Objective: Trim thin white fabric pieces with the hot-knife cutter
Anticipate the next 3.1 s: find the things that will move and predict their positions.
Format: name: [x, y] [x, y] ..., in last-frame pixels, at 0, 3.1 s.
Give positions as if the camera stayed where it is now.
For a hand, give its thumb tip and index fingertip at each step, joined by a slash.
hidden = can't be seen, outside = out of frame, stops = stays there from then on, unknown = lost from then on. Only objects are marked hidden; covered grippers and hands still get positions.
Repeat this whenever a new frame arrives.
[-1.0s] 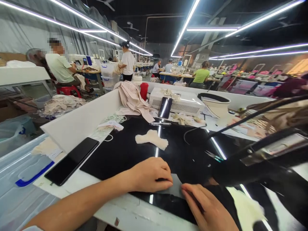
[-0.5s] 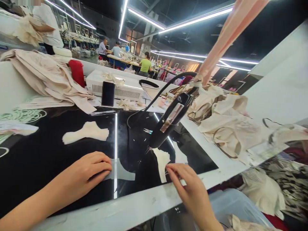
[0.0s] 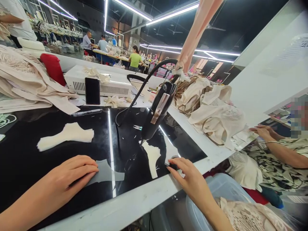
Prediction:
thin translucent white fabric piece: [105, 172] [107, 187]
thin translucent white fabric piece: [171, 153] [109, 182]
left hand: [93, 176]/[99, 171] [102, 203]/[104, 187]
right hand: [169, 166]/[168, 162] [119, 166]/[122, 174]

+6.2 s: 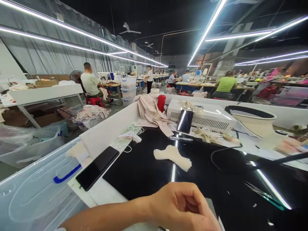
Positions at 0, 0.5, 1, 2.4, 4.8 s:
thin translucent white fabric piece: [211, 209] [214, 225] outside [200, 217] outside
thin translucent white fabric piece: [212, 209] [217, 225] outside [202, 217] outside

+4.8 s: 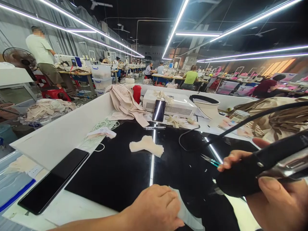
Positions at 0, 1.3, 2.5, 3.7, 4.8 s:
black hot-knife cutter: hidden [245, 161] outside outside outside
thin translucent white fabric piece: [183, 209] [183, 209] [182, 209] [191, 222] [195, 227]
thin translucent white fabric piece: [183, 209] [183, 209] [182, 209] [191, 222] [195, 227]
left hand: [184, 224]/[174, 208] [186, 223]/[178, 209] [183, 226]/[181, 213] [200, 226]/[195, 222] outside/[197, 228]

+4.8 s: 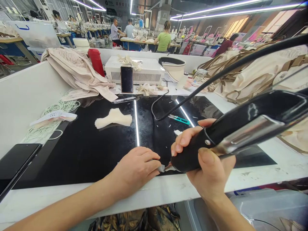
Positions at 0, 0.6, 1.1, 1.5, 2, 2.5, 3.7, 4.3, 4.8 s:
black hot-knife cutter: [241, 130] [176, 121] [152, 120] [148, 121] [157, 123] [180, 119] [163, 132] [163, 134] [191, 119]
thin translucent white fabric piece: [159, 168] [137, 160] [130, 165] [129, 166] [136, 164] [144, 162] [142, 165] [139, 166] [137, 155]
thin translucent white fabric piece: [159, 168] [137, 160] [130, 165] [129, 166] [136, 164] [144, 162] [142, 165] [139, 166] [137, 155]
left hand: [160, 170]/[161, 168] [122, 171]/[125, 164] [117, 162]/[122, 160] [118, 161]/[123, 160] [121, 168]/[126, 172] [135, 169]/[146, 155] [139, 184]/[147, 156] [138, 182]/[146, 160] [124, 146]/[125, 150]
right hand: [198, 146]/[201, 125] [147, 140]/[156, 116] [125, 137]/[138, 115] [124, 137]/[136, 118] [128, 144]/[140, 119] [157, 125]/[171, 108] [145, 140]/[156, 119] [143, 147]/[154, 122] [169, 125]/[179, 109]

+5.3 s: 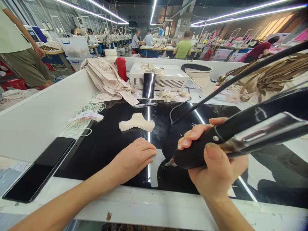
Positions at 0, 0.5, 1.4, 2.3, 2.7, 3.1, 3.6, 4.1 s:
black hot-knife cutter: [243, 133] [234, 125] [224, 133] [250, 136] [240, 131] [239, 131] [238, 136] [229, 143]
thin translucent white fabric piece: [156, 162] [154, 158] [155, 160] [164, 157] [165, 158] [162, 160] stops
thin translucent white fabric piece: [156, 162] [154, 158] [155, 160] [164, 157] [165, 158] [162, 160] stops
left hand: [153, 159]/[158, 156] [158, 186]/[163, 160] [158, 189]/[165, 159] [155, 176]/[160, 165] [156, 181]/[163, 171] [154, 170]/[161, 169] [153, 178]/[162, 171] [154, 183]/[163, 173]
right hand: [202, 141]/[213, 124] [192, 133]/[204, 119] [189, 145]/[199, 127] [217, 137]/[233, 123] [199, 138]/[211, 122] [194, 139]/[206, 123] [194, 146]/[205, 127] [187, 154]/[197, 132]

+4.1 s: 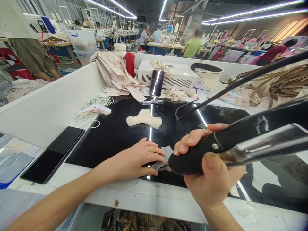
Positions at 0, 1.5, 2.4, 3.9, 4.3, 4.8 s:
black hot-knife cutter: [245, 141] outside [292, 122] stops
thin translucent white fabric piece: [165, 157] [171, 159] [165, 162] [145, 118] [148, 119] [141, 116]
thin translucent white fabric piece: [165, 157] [171, 159] [165, 162] [145, 118] [148, 119] [141, 116]
left hand: [159, 177]/[168, 168] [166, 180]/[173, 171] [159, 156]/[158, 159] [143, 117]/[141, 118] [145, 116]/[144, 117] [174, 148]/[169, 150]
right hand: [203, 149]/[212, 129] [244, 141]/[263, 131] [206, 162]/[206, 144] [150, 118]/[148, 119] [160, 170]/[154, 172] [243, 179]/[233, 173]

